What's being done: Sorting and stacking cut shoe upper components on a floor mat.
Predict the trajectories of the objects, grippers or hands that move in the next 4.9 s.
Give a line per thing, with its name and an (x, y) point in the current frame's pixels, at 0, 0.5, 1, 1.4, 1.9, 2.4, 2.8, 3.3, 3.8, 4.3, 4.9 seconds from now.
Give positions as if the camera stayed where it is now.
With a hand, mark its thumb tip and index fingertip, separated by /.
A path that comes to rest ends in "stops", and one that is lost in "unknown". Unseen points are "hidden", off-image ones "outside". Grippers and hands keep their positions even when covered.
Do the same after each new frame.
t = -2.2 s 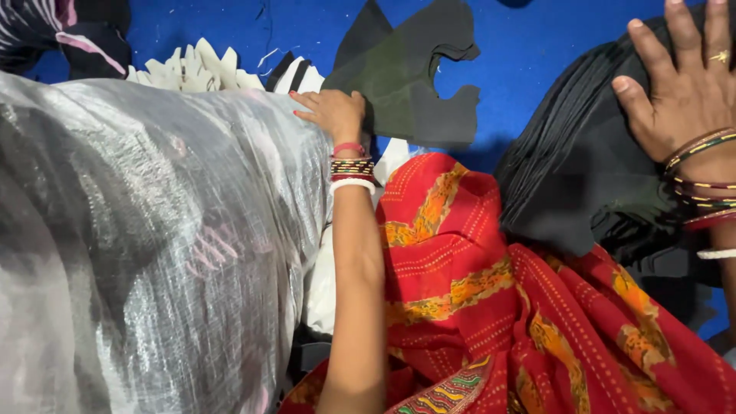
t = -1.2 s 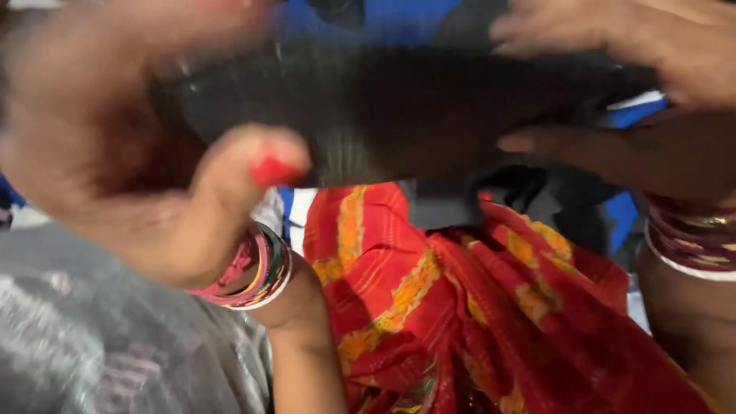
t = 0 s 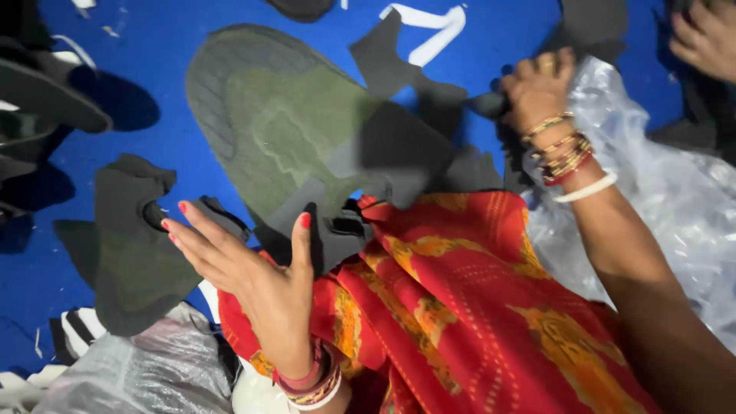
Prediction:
dark grey rounded toe lining: (492, 106) (231, 197) (278, 200) (244, 160) (242, 144) (260, 147) (262, 132) (282, 122) (286, 128) (281, 131) (276, 131)
left hand: (312, 217)/(182, 207) (326, 286)/(260, 216) (258, 234)/(239, 208) (232, 197)/(191, 170) (232, 192)/(189, 185) (231, 207)/(229, 204) (281, 204)/(236, 182) (312, 208)/(232, 191) (262, 213)/(237, 202) (256, 212)/(232, 202) (249, 212)/(226, 208)
right hand: (506, 116)/(509, 89) (374, 176)/(388, 103) (323, 168)/(317, 106) (283, 129)/(264, 72) (293, 120)/(303, 77) (335, 97)/(320, 77) (254, 312)/(220, 228) (359, 150)/(377, 89) (364, 144)/(373, 97) (355, 120)/(360, 98) (355, 124)/(372, 98)

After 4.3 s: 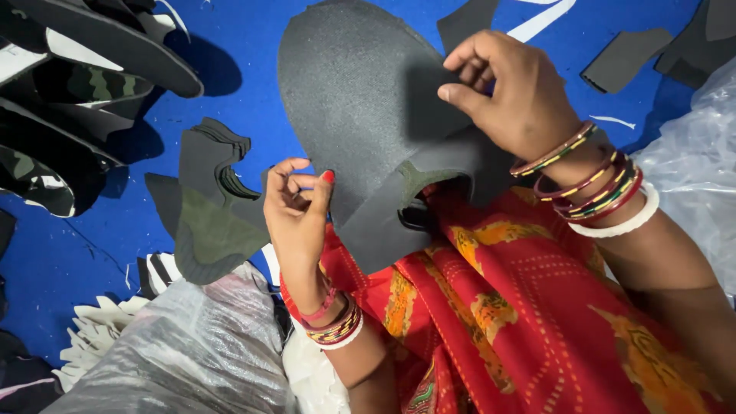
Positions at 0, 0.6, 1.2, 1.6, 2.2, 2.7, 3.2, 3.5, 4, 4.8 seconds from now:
dark grey rounded toe lining: (368, 98) (362, 97) (355, 102) (360, 91) (357, 102) (309, 132) (309, 132) (309, 132) hidden hidden
green and grey shoe upper: (219, 213) (219, 213) (219, 213) (219, 213) (219, 213) (219, 213) (219, 213) (195, 198) (58, 396) (381, 111)
left hand: (326, 177)/(305, 165) (319, 177)/(298, 170) (428, 151)/(372, 110) (437, 165)/(390, 133) (447, 166)/(393, 131) (349, 195)/(327, 188) (201, 222)/(165, 262) (176, 226)/(154, 233) outside (389, 193)/(286, 143)
right hand: (443, 92)/(453, 67) (442, 96)/(466, 69) (417, 128)/(399, 76) (348, 157)/(310, 133) (313, 123)/(265, 86) (307, 102)/(275, 63) (312, 58)/(275, 20) (267, 113)/(220, 58) (283, 249)/(162, 242) (525, 27)/outside

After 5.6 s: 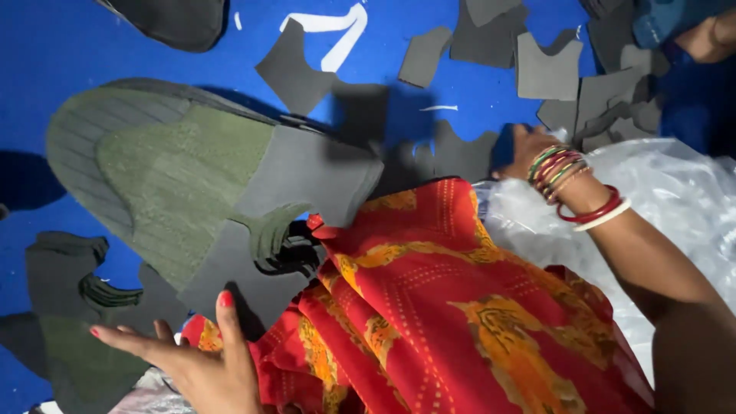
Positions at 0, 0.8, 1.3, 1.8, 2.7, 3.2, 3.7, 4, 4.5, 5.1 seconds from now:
clear plastic bag: (644, 219) (603, 215) (569, 213) (569, 170) (606, 136) (596, 96) (603, 118) (605, 129) stops
dark grey notched fabric piece: (293, 71) (293, 71) (293, 71) (293, 71) (293, 71) (293, 71) (293, 71) (293, 71) (275, 43) (355, 82)
dark grey notched fabric piece: (359, 112) (359, 112) (359, 112) (359, 112) (359, 112) (359, 112) (359, 112) (359, 112) (395, 119) (418, 124)
left hand: (230, 298)/(101, 334) (209, 348)/(115, 382) (221, 365)/(143, 383) (215, 368)/(156, 369) unknown
right hand: (498, 175)/(521, 130) (507, 111)/(519, 90) (518, 106)/(529, 101) (570, 60)/(571, 51) (458, 206)/(442, 176) (500, 145)/(494, 130) (498, 195)/(484, 162) (449, 165)/(441, 132) (310, 81)/(280, 67) (434, 101)/(420, 90)

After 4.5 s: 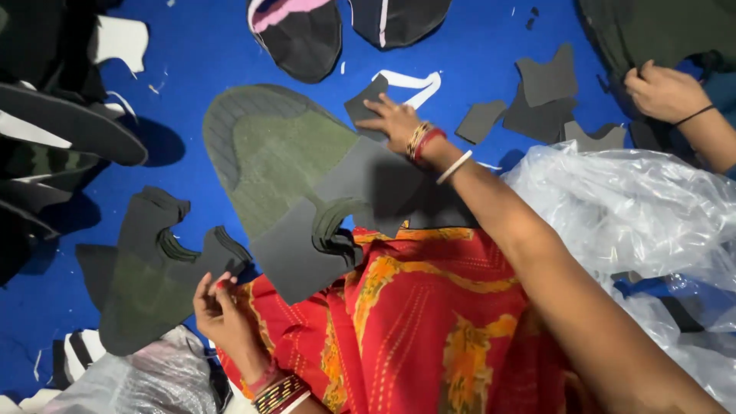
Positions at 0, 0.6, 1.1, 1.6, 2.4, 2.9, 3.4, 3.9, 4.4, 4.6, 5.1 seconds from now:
dark grey notched fabric piece: (368, 106) (422, 148) (462, 171) (510, 165) hidden hidden hidden hidden hidden hidden hidden
dark grey notched fabric piece: (459, 191) (469, 194) (469, 208) (459, 203) hidden hidden hidden hidden hidden hidden hidden
white V-shaped strip: (420, 86) (420, 86) (420, 86) (420, 86) (313, 7) (231, 15) (231, 15) (231, 15) (231, 15) hidden hidden
pile of dark grey toe linings: hidden hidden hidden hidden hidden hidden outside outside (428, 72) (438, 78) (395, 103)
left hand: (219, 285)/(209, 275) (221, 283)/(212, 272) (220, 283)/(210, 271) (221, 275)/(210, 265) (224, 275)/(214, 263) (240, 270)/(229, 262) (235, 270)/(224, 260) (230, 275)/(220, 265) (230, 272)/(220, 261) (230, 272)/(219, 261) (176, 291)/(156, 279)
right hand: (384, 140)/(363, 123) (487, 178)/(477, 167) (453, 189)/(440, 159) (458, 224)/(452, 185) (331, 45)/(331, 18) (510, 42)/outside (524, 52)/(549, 24) (407, 66)/outside (458, 72)/(498, 59) (455, 118)/(513, 90) (443, 46)/(470, 19)

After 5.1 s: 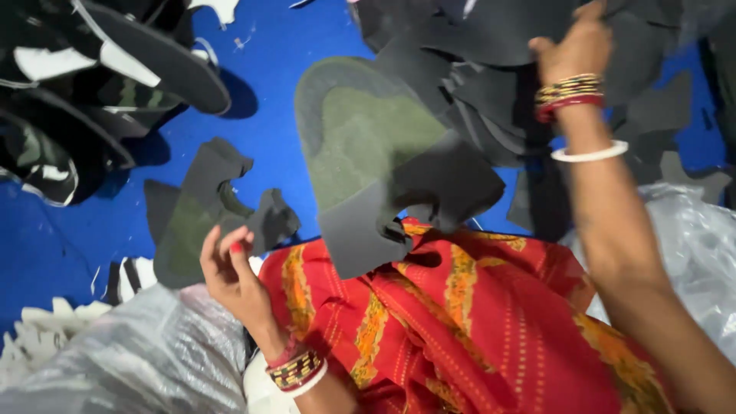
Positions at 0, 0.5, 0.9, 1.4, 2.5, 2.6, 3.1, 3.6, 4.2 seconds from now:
dark grey rounded toe lining: (506, 29) (397, 170) (368, 183) (360, 163) (364, 143) (362, 141) (362, 141) (375, 139) (371, 146)
left hand: (234, 245)/(217, 230) (336, 187)/(291, 154) (313, 205)/(298, 190) (312, 192)/(294, 172) (304, 193)/(301, 186) (305, 189)/(302, 183) (367, 177)/(330, 144) (392, 175)/(349, 142) (390, 173)/(335, 145)
right hand: (539, 43)/(578, 18) (402, 134)/(388, 80) (396, 177)/(388, 154) (382, 149)/(383, 100) (404, 134)/(404, 115) (400, 132)/(408, 113) (359, 230)/(360, 163) (339, 175)/(316, 136) (301, 117)/(284, 80)

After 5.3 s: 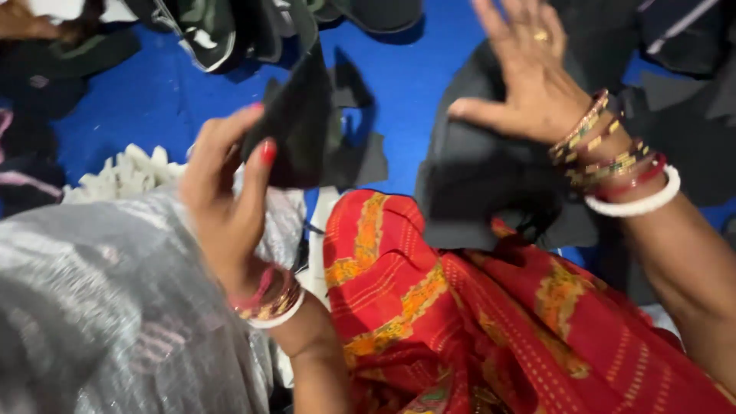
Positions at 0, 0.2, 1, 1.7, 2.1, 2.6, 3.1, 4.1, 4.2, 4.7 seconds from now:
green and grey shoe upper: (299, 115) (434, 190) (543, 155) (543, 155) (543, 155) (543, 155) (543, 155) hidden hidden hidden
dark grey rounded toe lining: hidden hidden hidden outside (554, 118) (522, 133) (519, 128) (533, 114) (536, 109) (546, 131)
left hand: (265, 146)/(253, 121) (308, 188)/(313, 158) (506, 226)/(455, 150) (531, 184)/(491, 110) (499, 173)/(493, 138) (465, 168)/(449, 133) (459, 159)/(443, 139) (513, 165)/(500, 117) (519, 166)/(504, 116) (537, 176)/(512, 126)
right hand: (457, 108)/(479, 0) (507, 168)/(527, 53) (639, 115)/(662, 99) outside (597, 136)/(653, 63) (557, 142)/(576, 108) (549, 138)/(578, 107) (473, 185)/(484, 125) (481, 185)/(502, 125) (502, 164)/(509, 113)

